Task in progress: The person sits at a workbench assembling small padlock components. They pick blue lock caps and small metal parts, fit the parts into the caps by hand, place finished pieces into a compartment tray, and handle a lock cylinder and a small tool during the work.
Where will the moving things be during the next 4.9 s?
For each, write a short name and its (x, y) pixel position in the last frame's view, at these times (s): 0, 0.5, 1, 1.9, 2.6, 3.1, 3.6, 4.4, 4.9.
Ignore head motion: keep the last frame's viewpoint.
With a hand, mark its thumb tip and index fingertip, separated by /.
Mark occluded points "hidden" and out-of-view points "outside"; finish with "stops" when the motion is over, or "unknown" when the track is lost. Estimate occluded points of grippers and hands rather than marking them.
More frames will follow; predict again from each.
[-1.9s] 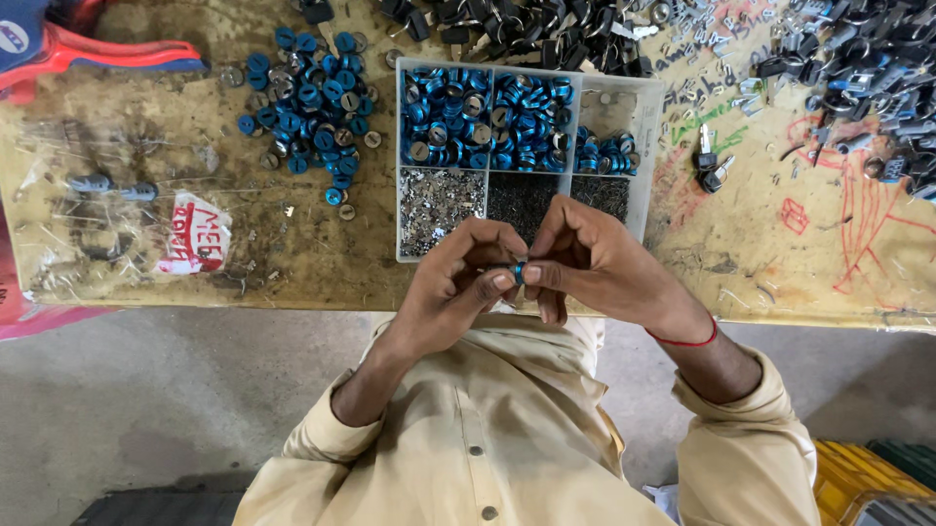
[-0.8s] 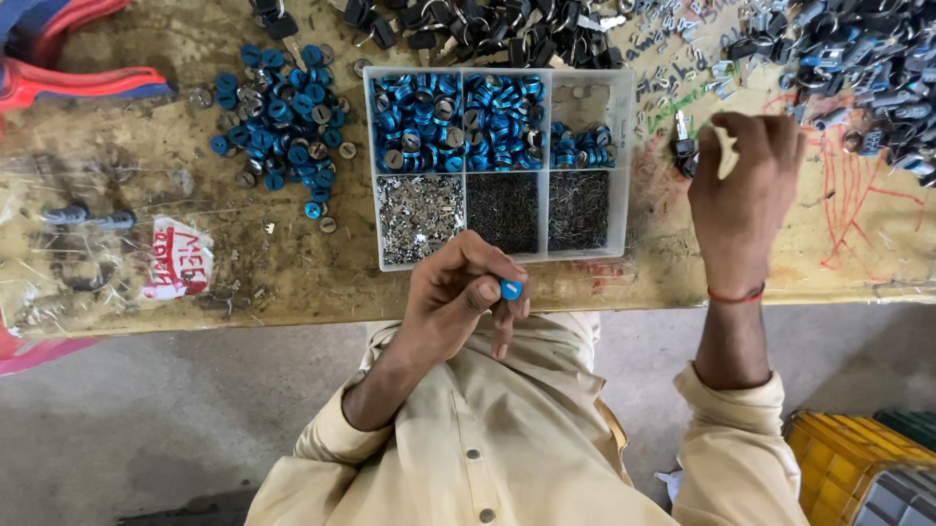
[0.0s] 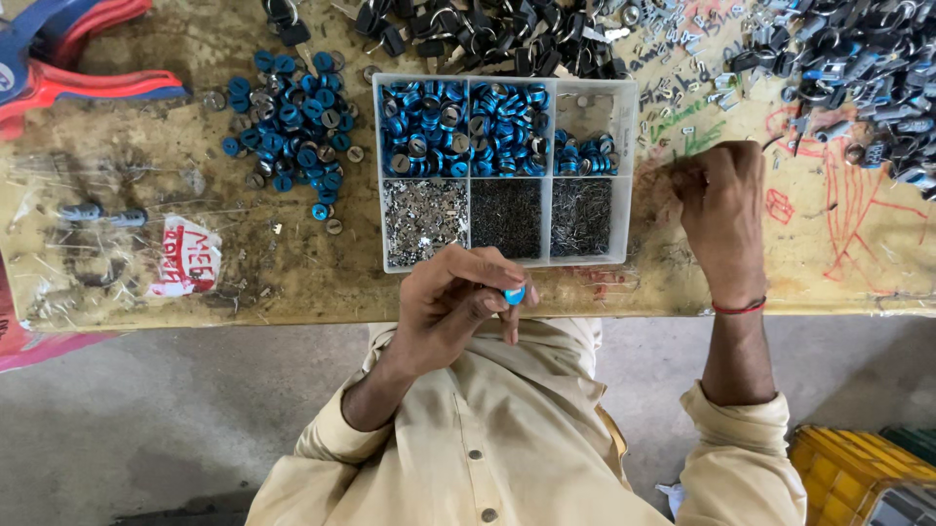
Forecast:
lock cylinder with blue cap: (513, 294) (511, 273) (519, 267) (515, 271) hidden hidden hidden hidden hidden
pair of black-headed keys on a ring: (687, 177) (704, 207) (706, 204) hidden hidden hidden hidden hidden hidden
left hand: (498, 297)/(508, 281) (495, 274)/(510, 260) (502, 266)/(516, 259) (504, 272)/(510, 264) (470, 231)/(483, 177) (404, 223)/(439, 182) (281, 253)/(361, 204) (312, 286)/(365, 236) (447, 237)/(478, 213)
right hand: (683, 175)/(697, 165) (699, 193)/(712, 178) (722, 187)/(729, 182) (565, 282)/(522, 239) unknown

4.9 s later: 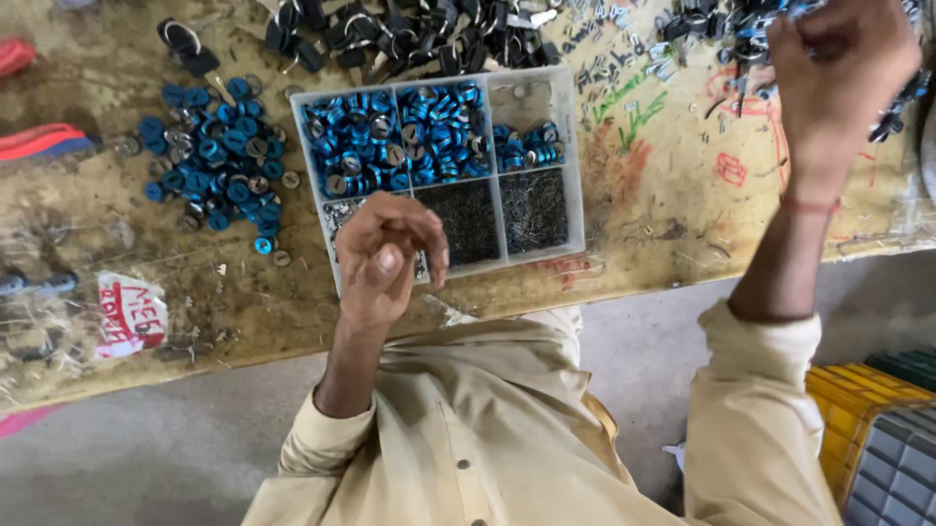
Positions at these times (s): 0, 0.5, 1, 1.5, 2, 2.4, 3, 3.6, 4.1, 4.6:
lock cylinder with dark blue cap: hidden hidden (648, 19) (333, 131) (26, 240) stops
grey metal lock cylinder: hidden hidden hidden hidden hidden hidden hidden outside (543, 243) (499, 263)
pair of black-headed keys on a ring: hidden hidden hidden hidden hidden hidden outside outside (591, 235) (539, 268)
round blue lock cap: hidden hidden hidden hidden hidden hidden hidden outside (556, 239) (517, 261)
left hand: (392, 251)/(425, 219) (399, 253)/(434, 225) (412, 250)/(444, 227) (473, 246)/(491, 228) (484, 238)/(506, 217) (465, 263)/(484, 247) (434, 273)/(460, 253) (441, 262)/(462, 246) (529, 252)/(539, 227) (516, 277)/(522, 262)

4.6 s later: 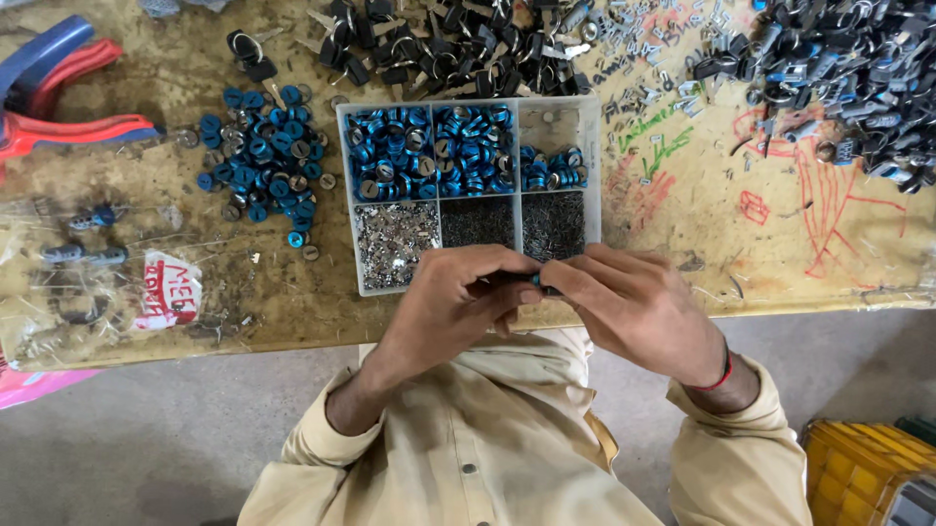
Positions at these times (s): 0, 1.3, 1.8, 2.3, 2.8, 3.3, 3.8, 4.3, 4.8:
grey metal lock cylinder: (518, 279) hidden (373, 247) (458, 314) (433, 306) (440, 302) (447, 298) (438, 281) (337, 255)
pair of black-headed keys on a ring: (556, 288) hidden (784, 270) (499, 322) (516, 320) (544, 314) (511, 317) hidden hidden
round blue lock cap: (535, 279) hidden (378, 241) (475, 320) (451, 312) (458, 308) (464, 304) (456, 279) (339, 244)
left hand: (533, 294)/(540, 280) (500, 311)/(505, 291) (392, 254)/(402, 235) (466, 328)/(475, 297) (448, 320)/(456, 287) (449, 318)/(461, 285) (457, 315)/(470, 287) (453, 290)/(460, 258) (346, 251)/(339, 228)
right hand: (577, 298)/(555, 273) (550, 321)/(515, 285) (706, 278)/(690, 248) (534, 314)/(540, 305) (541, 311)/(528, 329) (534, 314)/(520, 324) (536, 313)/(526, 305) (531, 306)/(481, 272) (397, 281)/(341, 229)

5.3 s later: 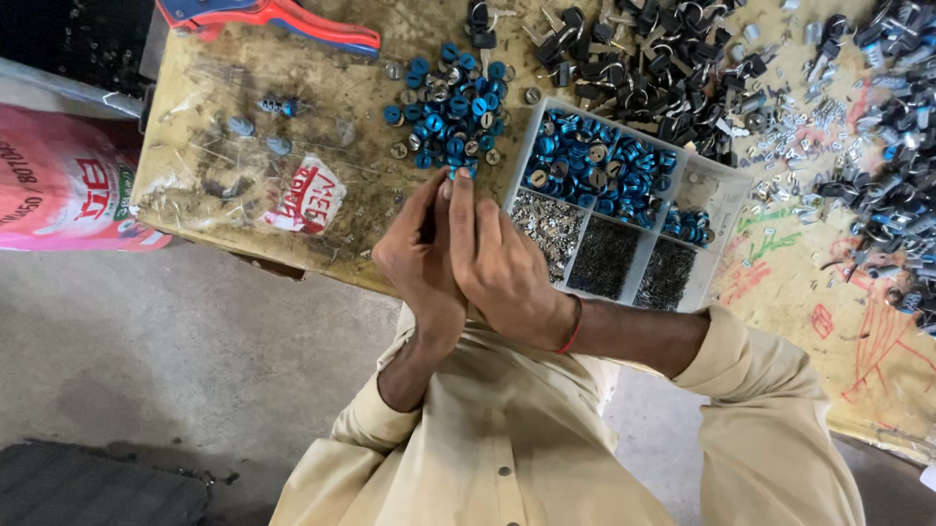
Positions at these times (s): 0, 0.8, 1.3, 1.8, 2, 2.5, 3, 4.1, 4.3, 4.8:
grey metal lock cylinder: (508, 232) (537, 237) (577, 275) (597, 304) (597, 309) (595, 303) (592, 301) (579, 304) (586, 306) (599, 313)
pair of black-headed keys on a ring: hidden (833, 260) (817, 276) (800, 292) stops
round blue lock cap: hidden hidden hidden hidden hidden hidden hidden (695, 204) (696, 233) (625, 323)
left hand: (443, 187)/(440, 170) (515, 234)/(540, 225) (559, 269)/(581, 266) (580, 297)/(598, 285) (583, 303)/(600, 288) (583, 300)/(604, 283) (579, 298)/(598, 296) (566, 296)/(574, 299) (569, 298)/(579, 301) (588, 313)/(592, 317)
right hand: (475, 227)/(467, 167) (801, 246)/(801, 237) (740, 291)/(749, 282) (607, 319)/(631, 302) (610, 323)/(633, 304) (609, 318)/(622, 308) (793, 284)/(795, 277) (704, 204)/(706, 194) (694, 245)/(698, 226) (639, 334)/(632, 306)

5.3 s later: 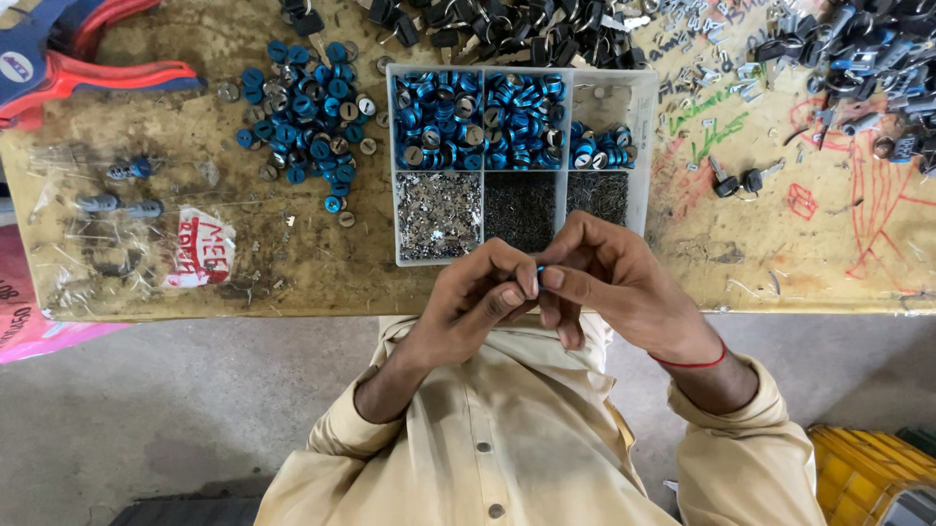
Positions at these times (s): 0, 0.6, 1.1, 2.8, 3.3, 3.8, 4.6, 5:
grey metal lock cylinder: (532, 275) (509, 276) (526, 290) hidden hidden hidden hidden hidden
round blue lock cap: (541, 273) (517, 274) (533, 293) hidden hidden hidden hidden hidden
left hand: (518, 290)/(526, 285) (515, 274)/(523, 265) (513, 290)/(532, 280) (450, 262)/(486, 240) (472, 222)/(484, 236) (487, 221)/(493, 235) (600, 231)/(590, 145) (584, 242)/(560, 147)
right hand: (554, 271)/(552, 272) (553, 269)/(552, 239) (729, 195)/(753, 188) (735, 79)/(703, 72) unknown

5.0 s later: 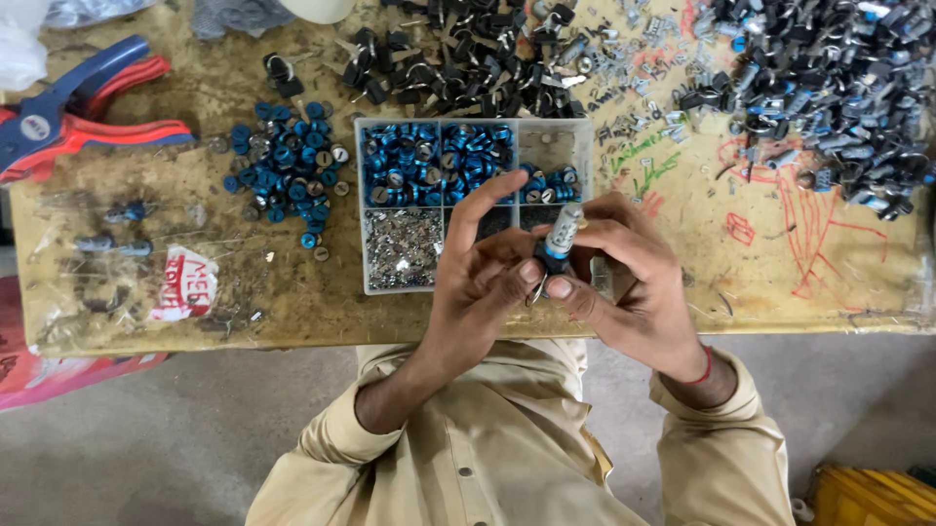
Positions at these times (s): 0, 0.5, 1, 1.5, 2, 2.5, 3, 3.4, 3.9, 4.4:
lock cylinder with blue cap: (562, 234) (571, 249) (532, 273) (525, 289) (522, 300) (519, 298) (519, 297) (515, 315) (521, 308) (516, 320)
pair of black-headed keys on a ring: (544, 272) (554, 269) (571, 274) (566, 298) (564, 290) (561, 298) (559, 307) (557, 313) (555, 321) hidden
left hand: (532, 270)/(508, 189) (550, 275)/(539, 215) (533, 293)/(535, 255) (530, 300)/(531, 274) (532, 314)/(537, 281) (533, 309)/(539, 275) (535, 310)/(538, 277) (532, 330)/(532, 291) (528, 321)/(533, 284) (518, 330)/(535, 294)
right hand: (547, 284)/(551, 240) (565, 268)/(561, 238) (547, 282)/(562, 250) (541, 300)/(564, 275) (562, 301)/(550, 281) (578, 326)/(543, 286) (574, 309)/(553, 281) (578, 336)/(541, 308) (554, 322)/(552, 295) (540, 341)/(552, 313)

